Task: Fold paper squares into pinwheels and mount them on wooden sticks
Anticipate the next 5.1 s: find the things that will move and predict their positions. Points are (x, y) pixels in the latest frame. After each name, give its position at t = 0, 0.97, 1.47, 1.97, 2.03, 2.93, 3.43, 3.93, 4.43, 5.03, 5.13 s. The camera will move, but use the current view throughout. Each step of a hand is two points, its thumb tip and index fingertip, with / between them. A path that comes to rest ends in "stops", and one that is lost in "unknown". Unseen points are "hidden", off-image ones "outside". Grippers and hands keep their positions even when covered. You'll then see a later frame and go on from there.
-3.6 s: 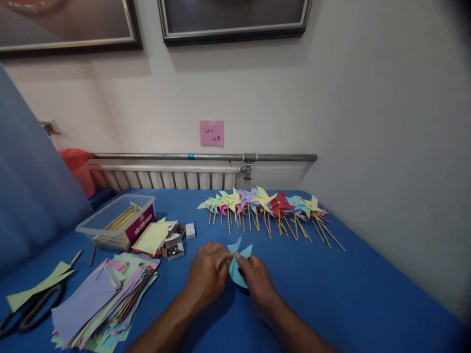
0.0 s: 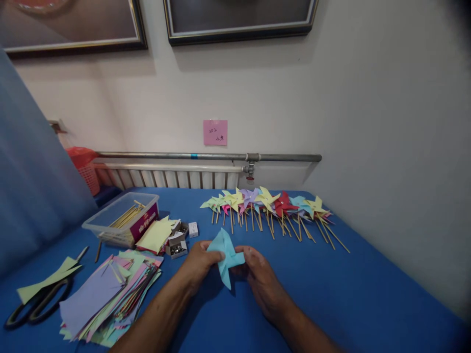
light blue paper pinwheel: (225, 258) (234, 258) (235, 259) (235, 258) (235, 258) (236, 259) (239, 262) (238, 261) stops
left hand: (226, 256)/(221, 258) (235, 256)/(231, 260) (235, 257)/(232, 260) (234, 254)/(230, 257) (232, 251)/(228, 254) (226, 249)/(226, 254) (227, 255)/(234, 263) (227, 257)/(232, 266) (227, 259)/(231, 268) (230, 253)/(227, 252) (230, 256)/(228, 251)
right hand: (242, 249)/(232, 255) (232, 254)/(229, 252) stops

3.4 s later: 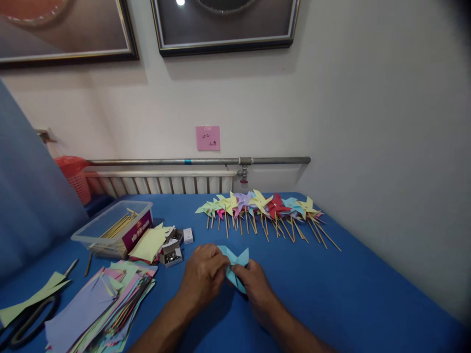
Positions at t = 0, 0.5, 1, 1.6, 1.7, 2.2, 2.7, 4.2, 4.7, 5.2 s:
left hand: (221, 260)/(229, 268) (222, 263)/(227, 272) (222, 265)/(226, 273) (224, 258)/(221, 258) (225, 261)/(222, 256) (225, 262)/(223, 256) (227, 268)/(222, 254) stops

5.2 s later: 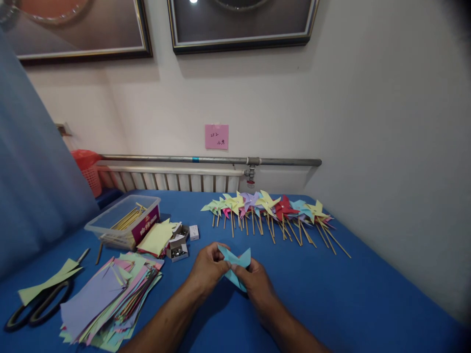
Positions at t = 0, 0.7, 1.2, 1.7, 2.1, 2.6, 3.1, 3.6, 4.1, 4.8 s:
left hand: (231, 264)/(229, 252) (232, 257)/(227, 247) (212, 231)/(206, 248) (179, 239)/(177, 250) (174, 247)/(178, 251) (174, 248)/(178, 251) (174, 251)/(177, 254) (175, 247)/(176, 252) stops

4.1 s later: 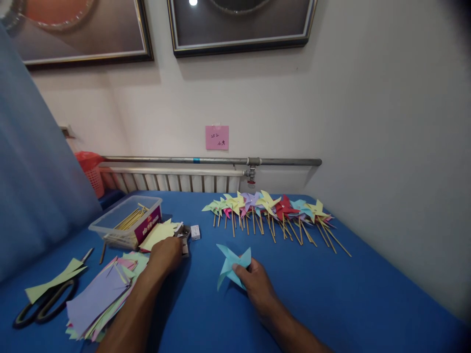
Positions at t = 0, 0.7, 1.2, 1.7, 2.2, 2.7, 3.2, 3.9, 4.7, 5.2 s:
left hand: (178, 246)/(177, 251) (179, 246)/(178, 251) (179, 249)/(181, 253) (180, 246)/(180, 252) (180, 242)/(180, 247) (180, 242)/(181, 249) (182, 236)/(183, 241) (206, 257)/(208, 261) (208, 260)/(213, 267) (208, 259)/(210, 267)

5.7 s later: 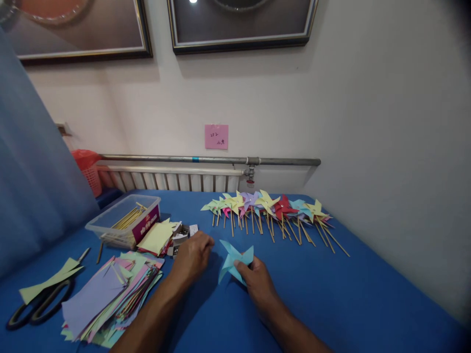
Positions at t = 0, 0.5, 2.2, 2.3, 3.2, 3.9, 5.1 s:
left hand: (206, 246)/(213, 250) (219, 247)/(223, 257) (235, 264)/(233, 266) (235, 264)/(234, 266) (230, 261)/(231, 269) (231, 265)/(234, 268) (232, 261)/(229, 267)

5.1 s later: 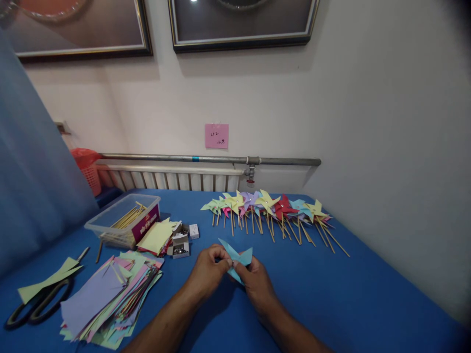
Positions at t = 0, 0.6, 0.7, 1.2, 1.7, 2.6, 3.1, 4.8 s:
left hand: (231, 261)/(228, 266) (231, 261)/(227, 266) (230, 261)/(227, 266) (230, 262)/(227, 265) (229, 262)/(227, 265) (231, 262)/(225, 265) (232, 262)/(225, 265) (231, 261)/(229, 254)

